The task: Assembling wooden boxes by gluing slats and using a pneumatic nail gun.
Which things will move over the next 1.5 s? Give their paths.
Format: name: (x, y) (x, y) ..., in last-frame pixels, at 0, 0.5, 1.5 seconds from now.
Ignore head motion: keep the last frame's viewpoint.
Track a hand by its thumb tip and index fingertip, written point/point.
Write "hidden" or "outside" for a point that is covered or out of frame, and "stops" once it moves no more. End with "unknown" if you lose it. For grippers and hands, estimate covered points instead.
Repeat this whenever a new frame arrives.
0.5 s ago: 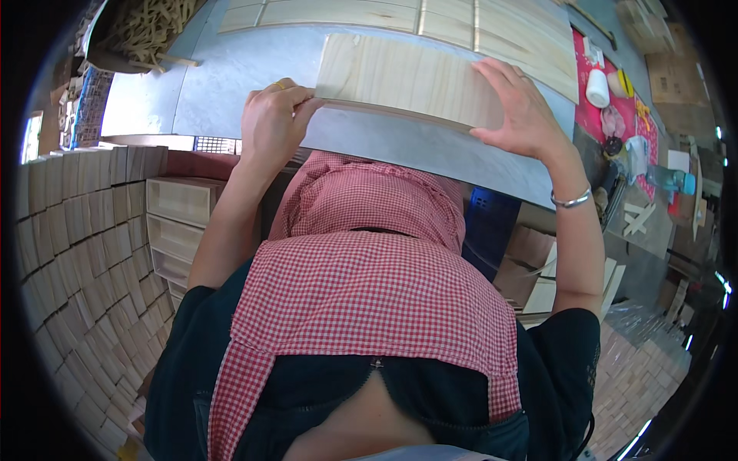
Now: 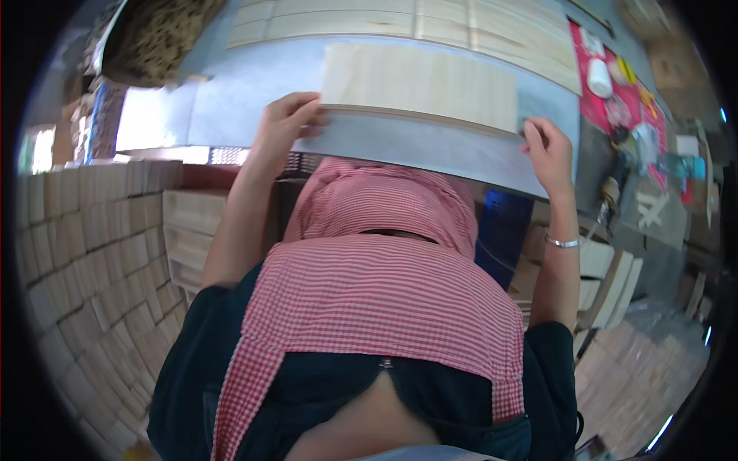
right hand: (528, 129)/(525, 120) (515, 132)/(506, 131) (513, 138)/(504, 131)

